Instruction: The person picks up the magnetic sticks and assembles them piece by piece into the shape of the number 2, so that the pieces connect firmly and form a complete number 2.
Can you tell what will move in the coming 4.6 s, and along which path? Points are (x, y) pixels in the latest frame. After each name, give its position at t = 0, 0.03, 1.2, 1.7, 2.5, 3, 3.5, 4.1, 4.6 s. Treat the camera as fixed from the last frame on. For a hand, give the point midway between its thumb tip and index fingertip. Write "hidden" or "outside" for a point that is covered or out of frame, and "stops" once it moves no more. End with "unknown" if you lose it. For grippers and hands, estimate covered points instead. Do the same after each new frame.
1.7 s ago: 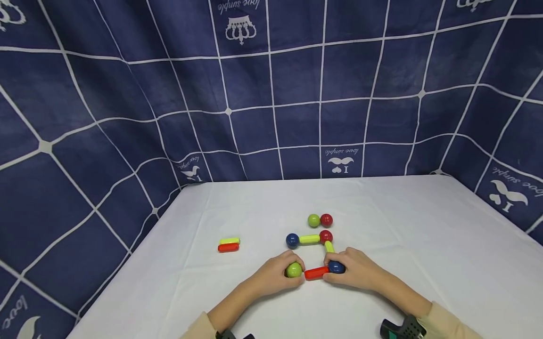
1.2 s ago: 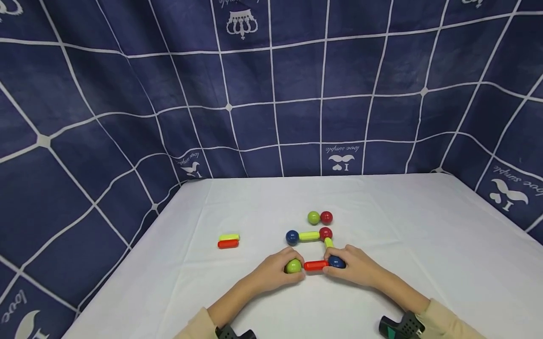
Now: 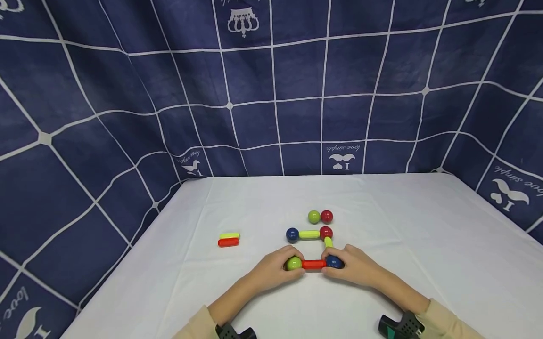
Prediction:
yellow magnetic stick: (229, 235) (229, 235) (229, 236) (232, 233) (277, 270) (289, 287) (295, 287) stops
left hand: (302, 271) (302, 272) (233, 238) (237, 235) (280, 265) (290, 273) (298, 273) stops

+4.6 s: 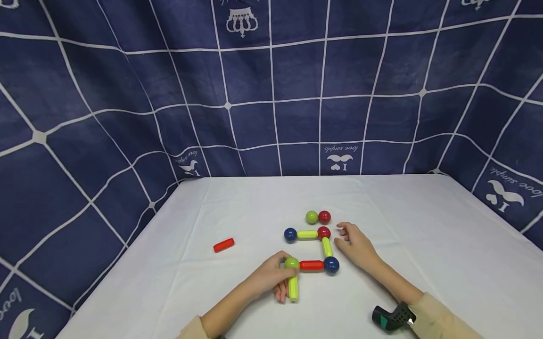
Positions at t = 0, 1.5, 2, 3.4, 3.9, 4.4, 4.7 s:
red magnetic ball: (324, 217) (332, 220) (341, 236) (302, 289) (303, 302) (299, 302) (299, 306)
right hand: (336, 234) (328, 223) (336, 237) (291, 295) (288, 311) (286, 315) (288, 300)

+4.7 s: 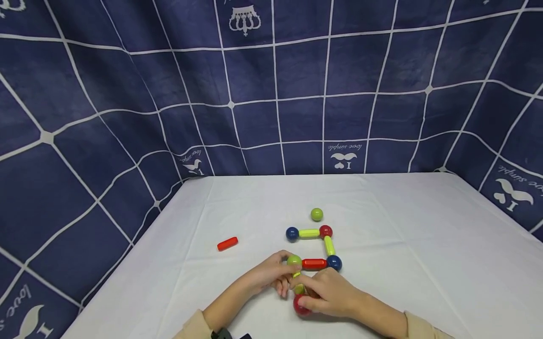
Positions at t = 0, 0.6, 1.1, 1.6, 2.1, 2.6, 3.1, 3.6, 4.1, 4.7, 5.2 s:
red magnetic stick: (227, 244) (227, 244) (227, 244) (230, 241) (233, 237) (228, 242) (245, 235) (279, 246) (316, 287) (323, 295) (325, 301)
left hand: (298, 270) (300, 271) (295, 266) (245, 228) (239, 239) (224, 248) (244, 241) (277, 254) (313, 296) (321, 305) (325, 311)
right hand: (291, 299) (304, 271) (303, 270) (303, 270) (303, 269) (303, 270) (303, 269) (307, 267) (315, 253) (315, 261) (320, 265)

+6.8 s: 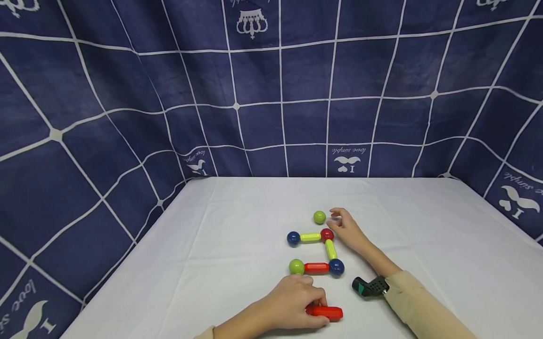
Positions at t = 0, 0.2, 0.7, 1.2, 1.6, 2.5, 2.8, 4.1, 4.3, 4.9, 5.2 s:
green magnetic ball: (297, 267) (297, 267) (297, 267) (297, 267) (297, 267) (297, 267) (297, 267) (299, 266) (299, 266) (301, 244) (299, 234)
red magnetic stick: (316, 267) (316, 267) (316, 267) (316, 267) (316, 267) (316, 267) (316, 267) (319, 268) (320, 268) (320, 248) (317, 237)
blue magnetic ball: (336, 267) (336, 267) (336, 267) (336, 267) (336, 267) (336, 267) (336, 267) (340, 269) (340, 269) (338, 249) (334, 237)
yellow magnetic stick: hidden hidden hidden hidden hidden hidden hidden (300, 281) (301, 279) (302, 257) (300, 244)
red magnetic ball: hidden hidden hidden hidden hidden hidden hidden (303, 311) (305, 308) (304, 280) (302, 264)
red magnetic stick: (326, 313) (326, 313) (327, 313) (327, 313) (327, 312) (326, 307) (326, 309) (327, 310) (329, 307) (326, 281) (321, 266)
green magnetic ball: (319, 218) (319, 218) (329, 221) (349, 234) (358, 277) (349, 302) (350, 306) (350, 309) (352, 305) (347, 280) (341, 266)
yellow magnetic stick: (331, 250) (331, 250) (331, 250) (331, 250) (331, 250) (331, 250) (331, 250) (332, 250) (332, 251) (332, 234) (328, 224)
red magnetic ball: (327, 234) (327, 234) (327, 234) (327, 234) (327, 234) (327, 234) (327, 234) (329, 236) (330, 236) (329, 222) (326, 214)
yellow magnetic stick: (311, 237) (311, 237) (311, 237) (311, 237) (311, 237) (311, 237) (311, 237) (313, 239) (314, 239) (314, 224) (311, 215)
blue magnetic ball: (294, 238) (294, 238) (294, 238) (294, 238) (294, 238) (294, 238) (294, 238) (296, 240) (298, 240) (298, 226) (296, 217)
left hand: (325, 322) (325, 321) (325, 321) (326, 322) (326, 321) (322, 316) (323, 317) (304, 325) (307, 323) (306, 290) (303, 274)
right hand: (327, 218) (319, 215) (320, 223) (339, 234) (346, 280) (338, 311) (336, 303) (334, 274) (333, 273) (333, 253) (330, 241)

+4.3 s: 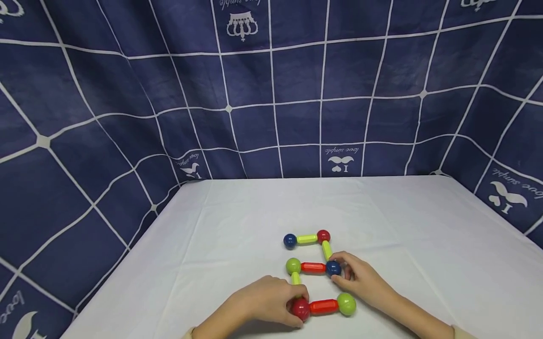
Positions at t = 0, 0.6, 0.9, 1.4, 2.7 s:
green magnetic ball: (294, 266) (295, 245) (293, 234) (294, 229) hidden
red magnetic stick: (314, 268) (314, 248) (311, 237) (311, 229) hidden
blue magnetic ball: (333, 268) (332, 249) (328, 237) (327, 229) hidden
yellow magnetic stick: (296, 280) (297, 257) (295, 245) (295, 239) hidden
red magnetic ball: (300, 309) (299, 281) (296, 265) (296, 257) hidden
red magnetic stick: (323, 307) (321, 281) (316, 266) (315, 258) hidden
green magnetic ball: (346, 304) (341, 280) (335, 265) (334, 257) hidden
yellow magnetic stick: (327, 250) (326, 234) (322, 224) (322, 217) hidden
red magnetic ball: (323, 236) (322, 222) (319, 214) (319, 207) hidden
yellow magnetic stick: (307, 239) (308, 224) (305, 216) (305, 210) hidden
blue magnetic ball: (290, 241) (292, 226) (290, 217) (291, 212) hidden
left hand: (302, 323) (301, 291) (297, 275) (301, 265) unknown
right hand: (328, 273) (328, 253) (324, 240) (324, 233) unknown

